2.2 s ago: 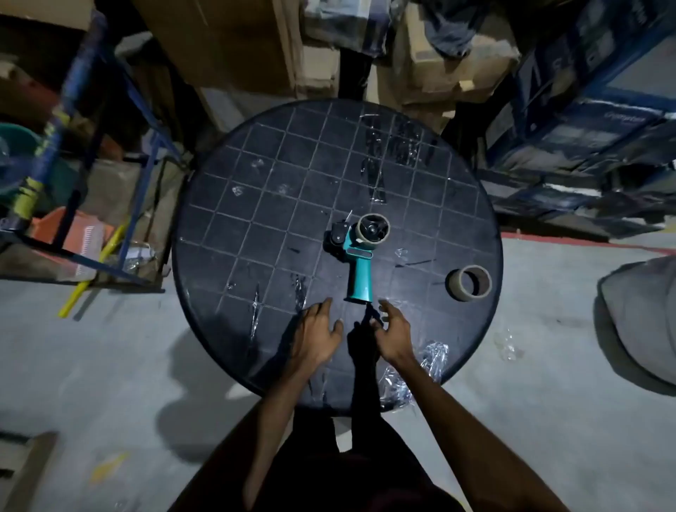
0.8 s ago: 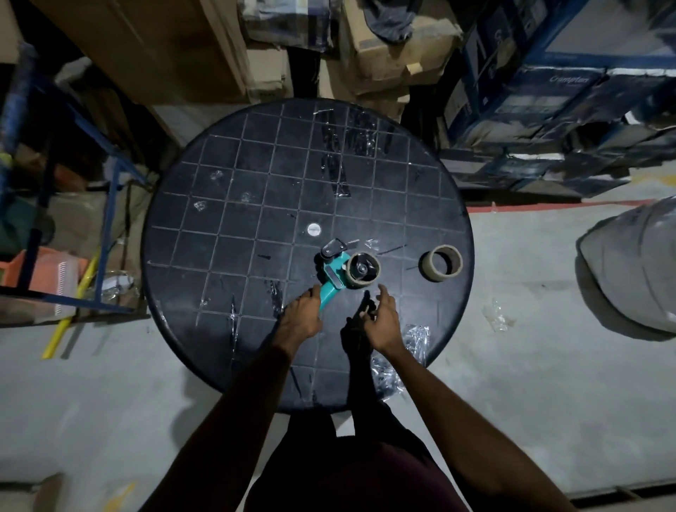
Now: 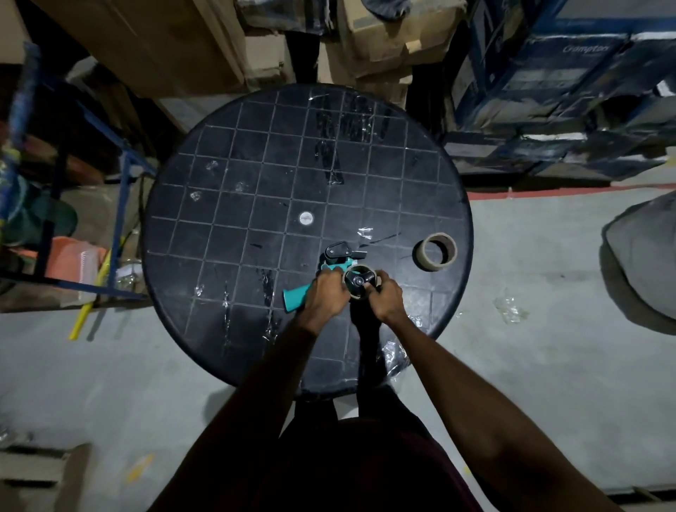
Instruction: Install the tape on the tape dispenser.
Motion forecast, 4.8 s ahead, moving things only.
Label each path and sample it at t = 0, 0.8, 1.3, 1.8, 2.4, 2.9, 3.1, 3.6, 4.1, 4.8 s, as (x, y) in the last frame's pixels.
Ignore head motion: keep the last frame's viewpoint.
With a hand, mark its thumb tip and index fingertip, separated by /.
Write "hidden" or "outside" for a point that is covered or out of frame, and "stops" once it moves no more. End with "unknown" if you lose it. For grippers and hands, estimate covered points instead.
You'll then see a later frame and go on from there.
left hand: (341, 287)/(343, 279) (354, 276)/(349, 283) (354, 276)/(345, 286) (352, 279)/(343, 286) (363, 277)/(351, 274) (365, 275)/(349, 273) (364, 277)/(347, 276) (360, 275)/(349, 271) (358, 275)/(346, 268) (326, 300)/(337, 240)
right hand: (366, 287)/(372, 278) (367, 281)/(374, 278) (366, 281)/(367, 276) (370, 278)/(366, 270) (367, 277)/(371, 273) (367, 278)/(369, 271) (364, 275)/(367, 271) (366, 280)/(368, 276) (370, 278)/(368, 272) (341, 304)/(354, 261)

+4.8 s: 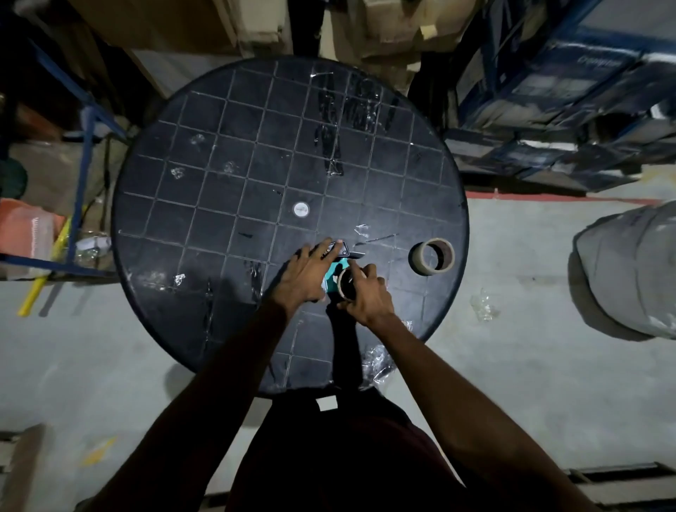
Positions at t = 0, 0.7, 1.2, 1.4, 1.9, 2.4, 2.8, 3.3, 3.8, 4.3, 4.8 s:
thin roll of clear tape: (355, 283) (351, 281) (353, 281) (352, 281) (354, 280) (353, 281) (353, 283) (353, 283) (353, 282) (361, 284) (370, 250)
left hand: (321, 301)/(337, 239) (321, 297)/(343, 240) (322, 299)/(344, 240) (321, 300)/(345, 241) (322, 299)/(345, 239) (328, 296)/(344, 239) (322, 298)/(346, 240) (321, 285)/(346, 239) (322, 291)/(345, 238) (321, 290)/(345, 238) (350, 240)/(348, 239)
right hand: (336, 307)/(353, 262) (324, 305)/(351, 259) (325, 300)/(357, 261) (332, 299)/(355, 261) (329, 309)/(351, 260) (329, 305)/(355, 262) (327, 309)/(351, 265) (328, 301)/(362, 269) (326, 303)/(359, 263) (335, 301)/(369, 269) (358, 277)/(378, 234)

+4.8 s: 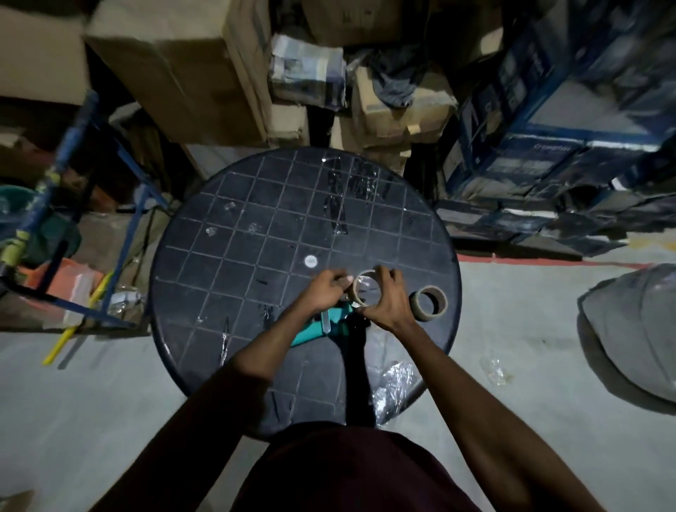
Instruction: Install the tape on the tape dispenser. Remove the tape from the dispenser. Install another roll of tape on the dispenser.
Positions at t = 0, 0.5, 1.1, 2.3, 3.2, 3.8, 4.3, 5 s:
teal tape dispenser: (330, 321) (330, 321) (330, 321) (330, 321) (331, 319) (338, 312) (341, 310) (338, 307)
thin roll of clear tape: (367, 289) (305, 210) (187, 214) (196, 312) stops
left hand: (350, 281)/(349, 282) (285, 210)/(290, 208) (157, 227)/(156, 228) (187, 333)/(182, 327) (328, 338)/(319, 316) (329, 329)/(327, 298) (350, 321)/(345, 290) (378, 336)/(378, 314)
right hand: (356, 311)/(373, 276) (305, 239)/(319, 190) (188, 245)/(186, 191) (206, 324)/(206, 308) (351, 330)/(351, 318) (363, 325)/(364, 311) (392, 321)/(392, 309) (414, 321)/(441, 299)

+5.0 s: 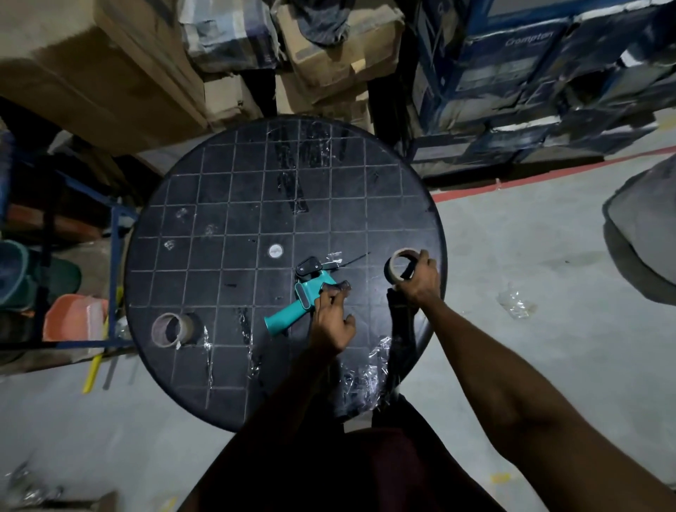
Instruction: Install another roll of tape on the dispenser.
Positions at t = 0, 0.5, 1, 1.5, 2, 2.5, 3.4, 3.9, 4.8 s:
brownish roll of tape: (405, 267) (392, 279) (330, 301) (325, 293) (334, 289) stops
left hand: (348, 320)/(346, 295) (343, 317)/(338, 296) (326, 331)/(314, 281) (322, 323)/(310, 271) (336, 317)/(325, 266) (338, 313)/(328, 265) (336, 318)/(324, 268) (328, 313)/(325, 274) (327, 314)/(328, 276)
right hand: (392, 289)/(419, 258) (380, 293)/(409, 275) (322, 325)/(339, 286) (341, 287)/(344, 283) (347, 282)/(350, 280) (351, 279)/(350, 275) (351, 283)/(350, 283) (337, 309)/(339, 273) (347, 311)/(351, 297)

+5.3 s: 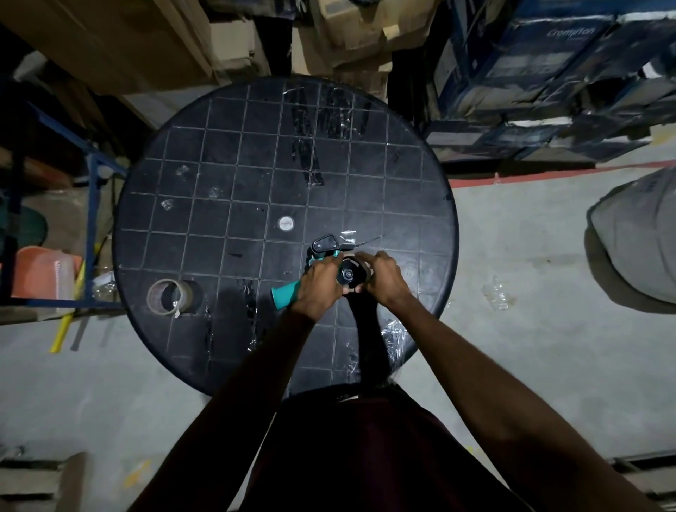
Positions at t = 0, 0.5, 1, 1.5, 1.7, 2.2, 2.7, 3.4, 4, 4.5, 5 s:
left hand: (345, 291)/(344, 253) (340, 288)/(343, 250) (335, 289)/(335, 252) (338, 294)/(335, 252) (336, 294)/(338, 256) (344, 296)/(333, 257) (336, 293)/(334, 257) (337, 299)/(328, 270) (338, 292)/(333, 256) (332, 282)/(337, 252) (336, 297)/(338, 256)

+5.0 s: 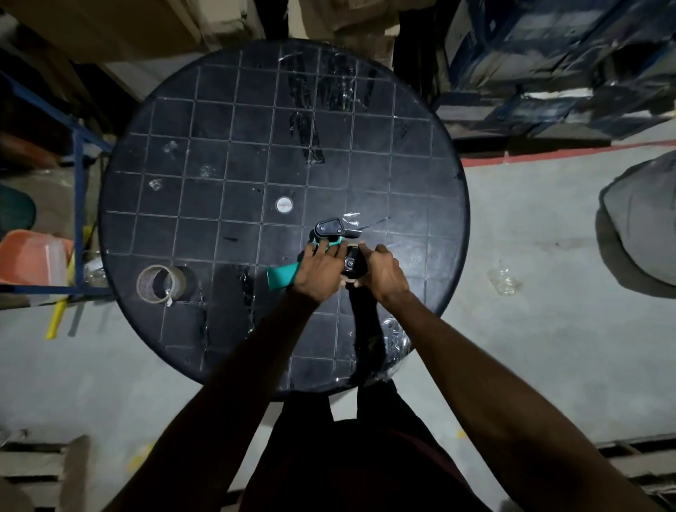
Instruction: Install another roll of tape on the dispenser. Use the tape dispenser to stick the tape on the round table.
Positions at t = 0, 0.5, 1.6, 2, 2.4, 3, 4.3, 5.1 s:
teal tape dispenser: (318, 260) (319, 259) (327, 286) (332, 289) (341, 277) (333, 256) (319, 271) (315, 268)
brownish roll of tape: (354, 263) (354, 261) (349, 263) (350, 260) (353, 251) (342, 223) (324, 237) (317, 231)
left hand: (339, 285)/(340, 241) (336, 275)/(339, 235) (315, 314)/(327, 311) (291, 305)/(302, 300) (323, 258)/(314, 234) (334, 248)/(308, 207) (333, 267)/(295, 236) (299, 247)/(287, 245)
right hand: (361, 282)/(361, 247) (366, 277)/(365, 241) (316, 289)/(346, 259) (332, 312)/(351, 262) (343, 297)/(365, 258) (342, 279)/(352, 228) (332, 287)/(344, 233) (330, 284)/(341, 226)

